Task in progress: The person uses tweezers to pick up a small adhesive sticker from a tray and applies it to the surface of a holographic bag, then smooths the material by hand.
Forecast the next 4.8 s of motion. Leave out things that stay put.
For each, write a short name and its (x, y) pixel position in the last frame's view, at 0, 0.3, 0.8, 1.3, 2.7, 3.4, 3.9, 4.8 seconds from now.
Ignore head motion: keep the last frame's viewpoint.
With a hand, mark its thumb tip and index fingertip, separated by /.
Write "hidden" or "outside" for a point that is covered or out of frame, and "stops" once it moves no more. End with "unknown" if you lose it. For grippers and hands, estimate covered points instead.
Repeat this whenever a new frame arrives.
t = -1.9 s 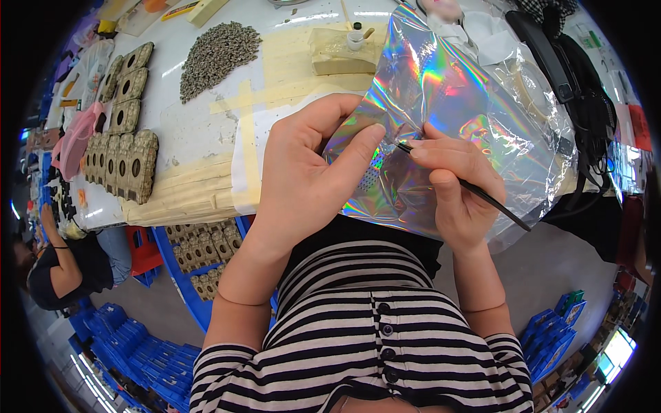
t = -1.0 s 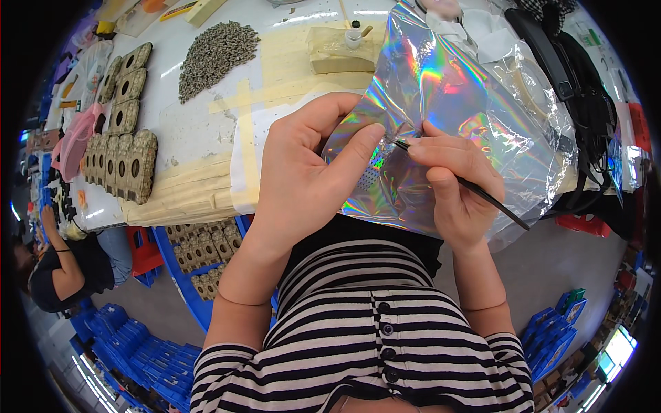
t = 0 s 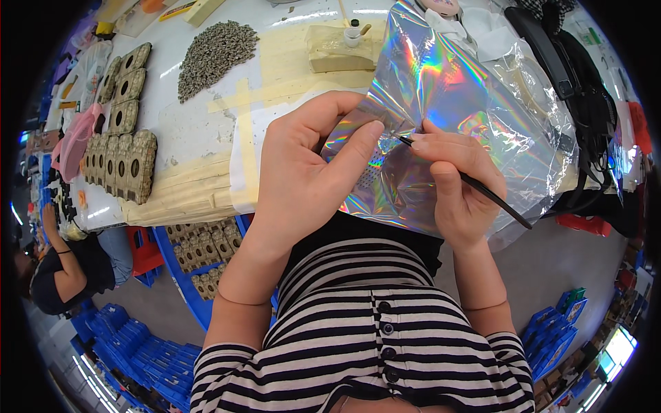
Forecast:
holographic film sheet: (439, 116) (440, 120) (480, 135) (470, 136) (443, 156) (430, 144) (435, 147) (435, 147)
black tweezers: (465, 179) (486, 183) (516, 202) (516, 195) (511, 163) (498, 149) (500, 152) (491, 156)
left hand: (376, 131)/(376, 108) (380, 133)/(379, 116) (427, 196)/(453, 173) (454, 253)/(464, 207) (406, 153)/(409, 138) (383, 135)/(388, 118) (396, 142)/(398, 125) (393, 138)/(392, 126)
right hand: (418, 162)/(418, 147) (462, 162)/(442, 144) (464, 190)/(511, 168) (485, 151)/(506, 151) (467, 123)/(479, 118) (457, 111)/(474, 107) (458, 110)/(472, 108) (455, 115)/(469, 115)

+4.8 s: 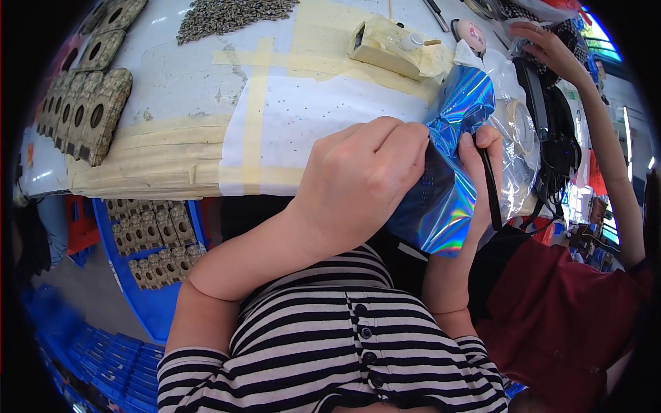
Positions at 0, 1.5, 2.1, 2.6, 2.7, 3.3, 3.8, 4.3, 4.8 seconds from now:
left hand: (414, 146)/(421, 135) (403, 149)/(413, 142) (407, 146)/(417, 136) (387, 132)/(387, 127) (383, 132)/(385, 126) (404, 156)/(422, 142) (400, 146)/(413, 139) (403, 146)/(417, 141) (377, 133)/(388, 123)

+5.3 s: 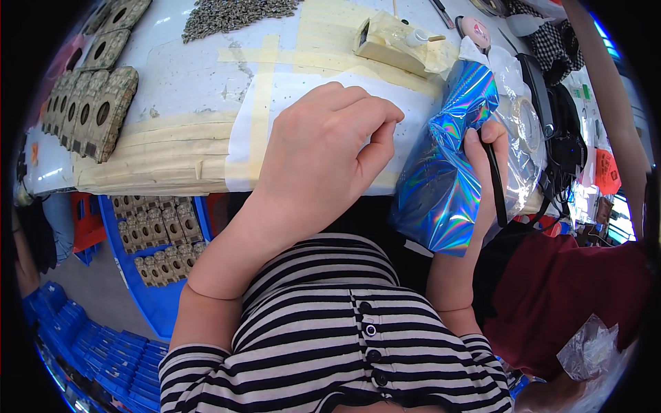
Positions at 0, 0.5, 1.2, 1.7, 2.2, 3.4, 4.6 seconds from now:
holographic film sheet: (447, 160) (447, 162) (451, 147) stops
left hand: (382, 126)/(390, 118) (375, 122)/(383, 116) (383, 124)/(373, 105) (377, 123)/(369, 113) (372, 117)/(366, 112) stops

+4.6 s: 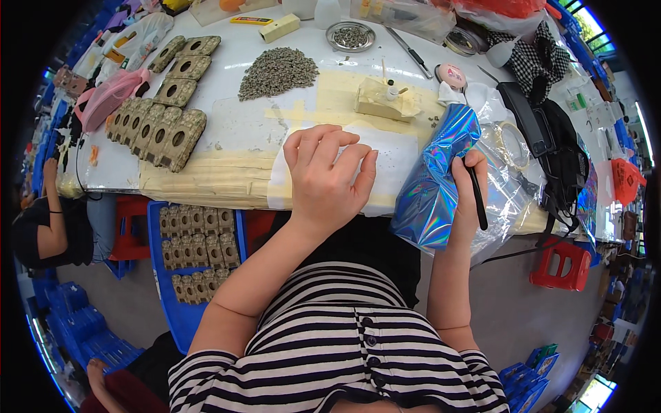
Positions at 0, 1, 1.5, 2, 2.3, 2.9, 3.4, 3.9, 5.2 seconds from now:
holographic film sheet: (434, 178) (436, 174) (432, 173) (431, 167) (430, 167) (431, 160) stops
black tweezers: (477, 193) (476, 191) (478, 192) (480, 193) (504, 208) (454, 213) (450, 210) stops
left hand: (366, 154)/(363, 153) (415, 218)/(424, 169) (403, 199)/(415, 172) (392, 203)/(405, 178) (392, 198)/(401, 175) (390, 203)/(403, 180) (394, 200)/(403, 183) (396, 204)/(404, 187) (399, 206)/(405, 191)
right hand: (456, 158)/(466, 163) (455, 155)/(467, 158) (457, 159)/(470, 159) (460, 165)/(474, 162) (500, 179)/(503, 180) (415, 203)/(430, 175) (416, 196)/(425, 174) (417, 195)/(422, 173) (416, 192)/(417, 171)

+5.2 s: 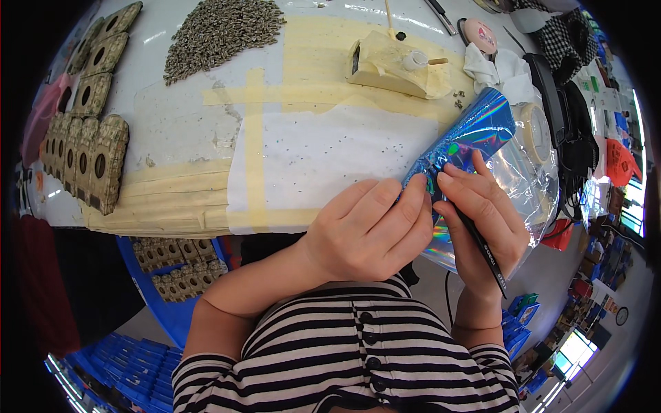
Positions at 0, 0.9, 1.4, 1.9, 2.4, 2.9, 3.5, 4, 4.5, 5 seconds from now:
holographic film sheet: (452, 157) (449, 157) (458, 171) (464, 184) (461, 192) (476, 178) (473, 168) (476, 169) (474, 166) (471, 164)
black tweezers: (475, 235) (485, 222) (512, 236) (510, 227) (529, 262) (488, 252) (482, 254) (481, 257) (475, 252) (469, 247)
left hand: (408, 216)/(419, 199) (410, 215)/(420, 197) (410, 210)/(417, 191) (416, 198)/(419, 168) (412, 166)/(398, 164) (412, 160)/(414, 137) (411, 157)/(421, 123) (415, 163)/(426, 126) (410, 158)/(407, 147) (430, 178)/(414, 152)
right hand: (434, 202)/(440, 177) (439, 198)/(447, 176) (481, 225)/(493, 189) (499, 220)/(493, 190) (506, 262)/(519, 219) (451, 220)/(477, 197) (445, 228)/(465, 199) (446, 231)/(461, 201) (435, 218)/(453, 195) (430, 214)/(448, 192)

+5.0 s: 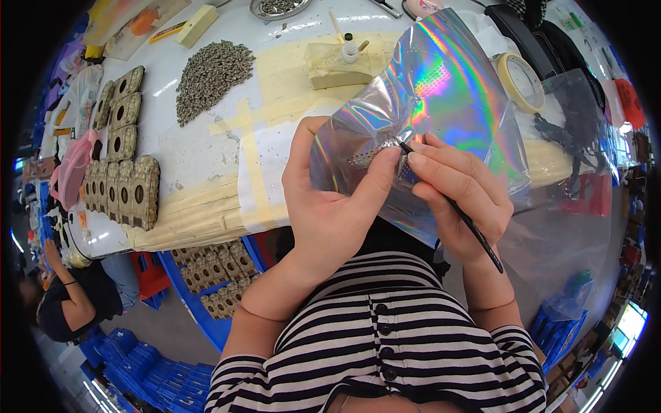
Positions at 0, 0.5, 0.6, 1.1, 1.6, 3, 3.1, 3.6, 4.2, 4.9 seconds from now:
holographic film sheet: (429, 124) (456, 143) (458, 140) (454, 129) (461, 151) (78, 362) (99, 265) (196, 204) (195, 195) (226, 173)
black tweezers: (455, 206) (532, 228) (500, 239) (467, 210) (503, 234) hidden (152, 183) (275, 148) (340, 152) (387, 218)
left hand: (391, 147)/(366, 129) (403, 190)/(407, 173) (407, 191)/(410, 173) (413, 189)/(413, 192) (411, 192)/(416, 185) (63, 311)/(45, 302) (55, 283)/(39, 266) (136, 245)/(113, 233) (224, 223)/(247, 163) (296, 189)/(281, 156)
right hand: (408, 183)/(414, 156) (514, 265)/(521, 201) (465, 256)/(493, 206) (423, 187)/(433, 172) (442, 210)/(461, 165) unknown

